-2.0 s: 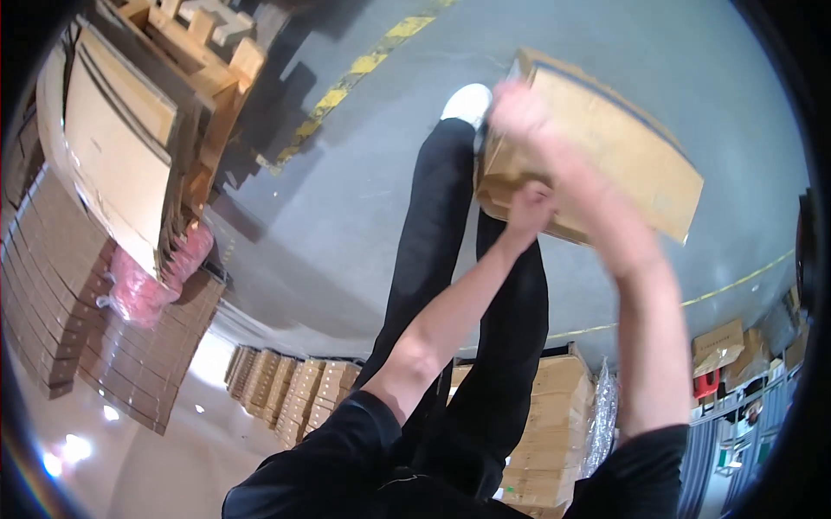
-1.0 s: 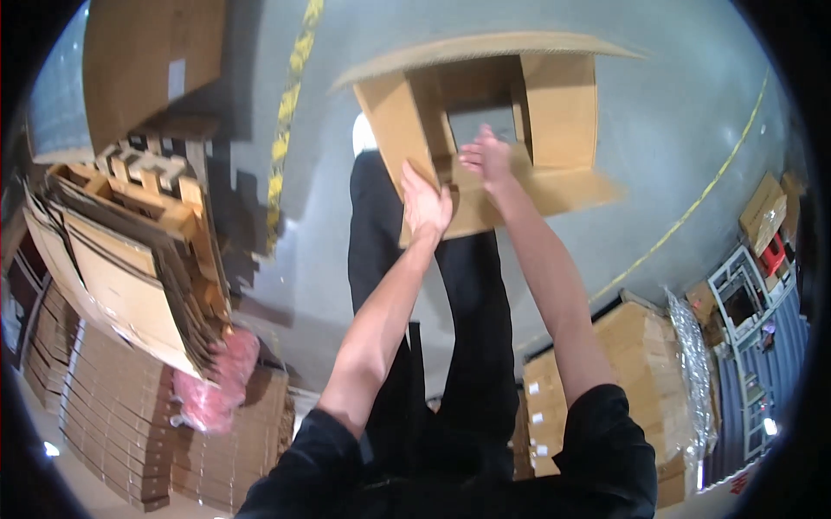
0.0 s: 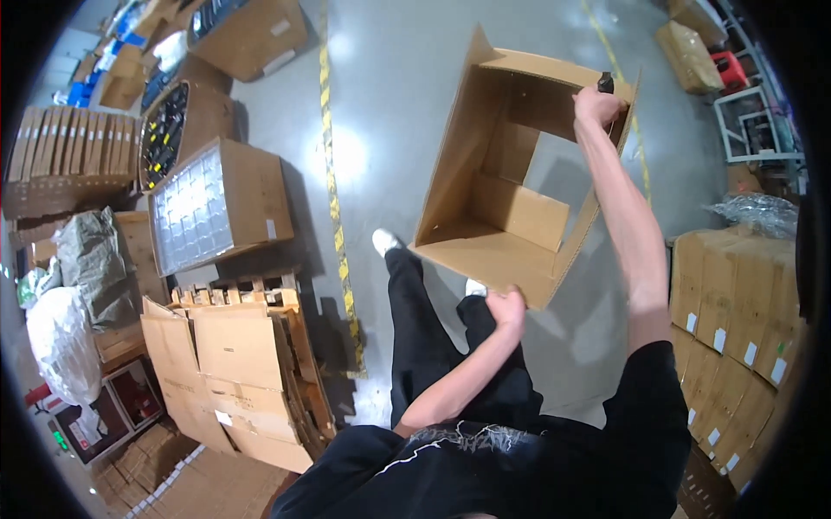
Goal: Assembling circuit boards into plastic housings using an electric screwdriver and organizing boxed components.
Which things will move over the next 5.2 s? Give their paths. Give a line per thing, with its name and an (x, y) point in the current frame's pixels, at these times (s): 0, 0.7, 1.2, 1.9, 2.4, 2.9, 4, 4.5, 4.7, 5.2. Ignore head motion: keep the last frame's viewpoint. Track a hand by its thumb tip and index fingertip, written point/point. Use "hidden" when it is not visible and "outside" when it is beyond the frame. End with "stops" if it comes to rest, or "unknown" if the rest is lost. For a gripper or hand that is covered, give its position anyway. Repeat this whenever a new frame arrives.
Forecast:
cardboard box with blue printed stripe: (522, 175) (410, 281) (161, 406) (244, 350) (244, 407) (256, 402) (196, 440) (213, 450) (223, 448) (259, 435)
small black box cutter: (605, 84) hidden (91, 346) hidden hidden (158, 313) (135, 429) (176, 459) (189, 478) (218, 411)
left hand: (512, 285)/(508, 280) (448, 342)/(445, 334) (259, 431)/(263, 427) (212, 494)/(215, 492) (202, 422)/(212, 418) (238, 440)/(250, 440) (203, 466)/(202, 452) (233, 488)/(235, 500) (257, 472)/(259, 486) (300, 496)/(300, 498)

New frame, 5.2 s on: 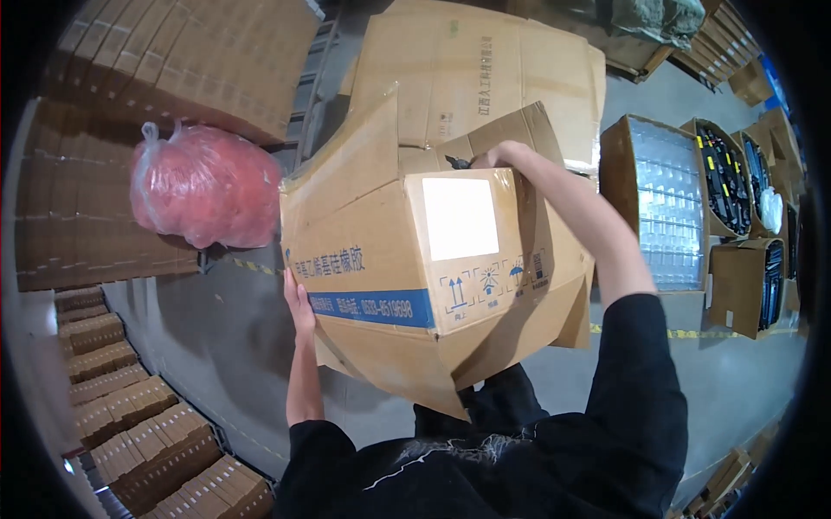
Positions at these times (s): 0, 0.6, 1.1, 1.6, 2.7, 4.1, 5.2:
cardboard box with blue printed stripe: (428, 259) (417, 249) (425, 246) (441, 236) (424, 280) stops
small black box cutter: (458, 163) (484, 50) (535, 231) (538, 323) hidden outside outside
left hand: (300, 285)/(289, 270) (295, 275)/(276, 270) (377, 248)/(361, 230) (346, 293)/(324, 294) (446, 480)/(449, 473) outside outside
right hand: (472, 174)/(468, 167) (461, 63)/(475, 67) (525, 237)/(541, 213) (530, 314)/(522, 324) (443, 337)/(441, 344) outside outside

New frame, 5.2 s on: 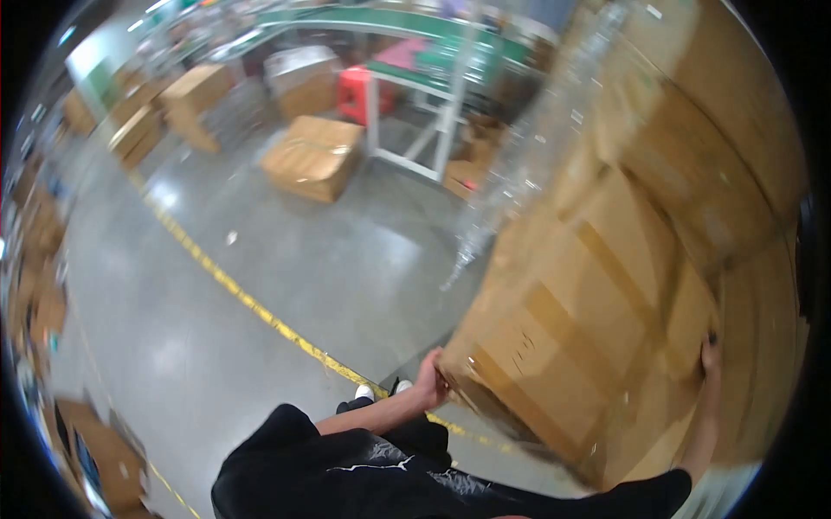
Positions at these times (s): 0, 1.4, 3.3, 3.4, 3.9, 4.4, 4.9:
small black box cutter: (712, 340) (715, 401) (348, 330) (351, 398) (383, 427) (473, 431) (520, 475)
large taped cardboard box: (578, 331) (506, 322) (289, 123) stops
large taped cardboard box: hidden hidden (580, 322) (580, 322) (580, 322) (575, 332) (523, 353)
left hand: (444, 349)/(465, 354) (379, 296)/(391, 306) (297, 178)/(299, 183) (351, 196)/(358, 191) (546, 218)/(550, 202) (539, 211)/(536, 203) (410, 265)/(417, 271)
right hand: (709, 390)/(710, 385) (681, 394)/(693, 400) (348, 318)/(346, 328) (348, 386)/(347, 393) (388, 418)/(389, 414) (479, 423)/(484, 428) (522, 466)/(515, 475)

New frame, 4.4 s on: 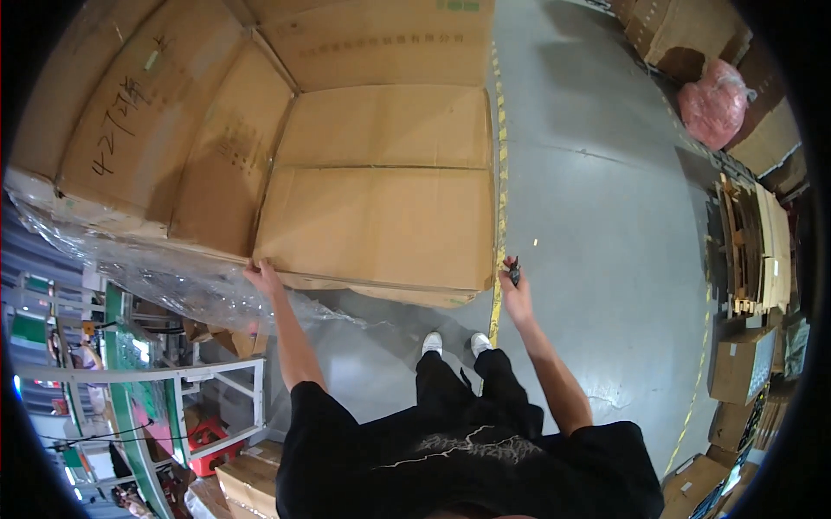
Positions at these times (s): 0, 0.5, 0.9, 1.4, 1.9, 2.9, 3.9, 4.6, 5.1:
small black box cutter: (514, 271) (552, 202) (525, 167) (463, 101) (426, 129) (247, 516) outside outside (251, 518)
large taped cardboard box: (379, 182) (416, 237) (422, 249) (411, 248) (431, 314) outside (250, 512) (249, 499) (249, 499)
left hand: (261, 258)/(254, 261) (360, 384)/(363, 374) (366, 369)/(373, 355) (381, 383)/(385, 368) (435, 433)/(431, 418) outside outside outside outside
right hand: (504, 269)/(508, 259) (542, 204)/(553, 206) (512, 166)/(525, 147) (450, 102)/(464, 99) (410, 140)/(423, 125) (232, 508)/(224, 500) outside outside (246, 518)/(253, 517)

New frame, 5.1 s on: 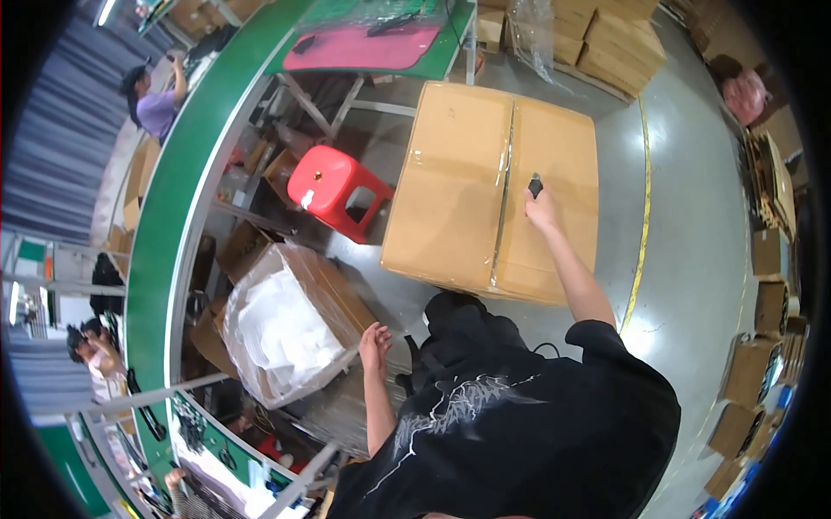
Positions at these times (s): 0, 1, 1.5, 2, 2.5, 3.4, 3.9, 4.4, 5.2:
small black box cutter: (535, 186) (533, 103) (507, 182) (473, 278) (432, 253) (482, 272) (490, 213) (506, 223) (500, 240)
large taped cardboard box: (496, 188) (496, 188) (496, 188) (496, 188) (486, 185) (453, 160) (446, 165) (481, 191) (479, 179)
left hand: (372, 327)/(378, 322) (356, 228)/(353, 221) (351, 200)/(353, 193) (460, 217)/(476, 217) (454, 230)/(461, 216) (312, 147)/(295, 131) (313, 179)/(297, 170) (396, 202)/(389, 202) (428, 147)/(428, 121)
right hand: (524, 188)/(531, 191) (533, 105)/(539, 103) (507, 186)/(509, 182) (460, 279)/(469, 279) (439, 257)/(445, 263) (470, 261)/(481, 271) (488, 211)/(496, 208) (509, 222)/(517, 221) (489, 245)/(495, 243)

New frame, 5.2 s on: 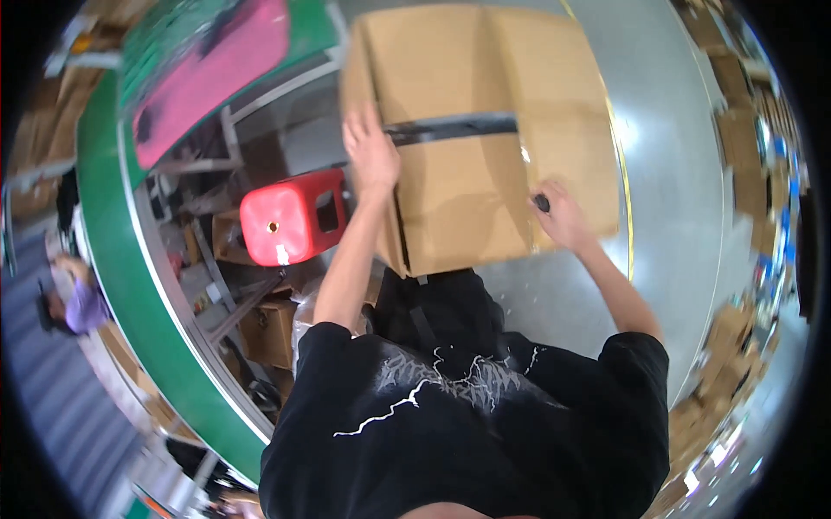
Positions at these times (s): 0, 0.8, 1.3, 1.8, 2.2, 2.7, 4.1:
small black box cutter: (540, 202) (645, 232) (500, 9) outside (487, 32) (702, 83) (464, 186)
large taped cardboard box: (467, 136) (462, 136) (468, 131) (457, 128) (456, 130) (475, 129) (462, 97)
left hand: (390, 137)/(371, 108) (522, 190)/(513, 180) (522, 208)/(528, 184) (530, 206)/(536, 182) (526, 211)/(534, 184) (499, 198)/(498, 164) (395, 105)/(443, 75)
right hand: (533, 213)/(536, 208) (649, 236)/(637, 238) (507, 11)/(496, 3) (538, 3)/outside (492, 38)/(498, 20) (695, 81)/(701, 80) (463, 166)/(472, 162)

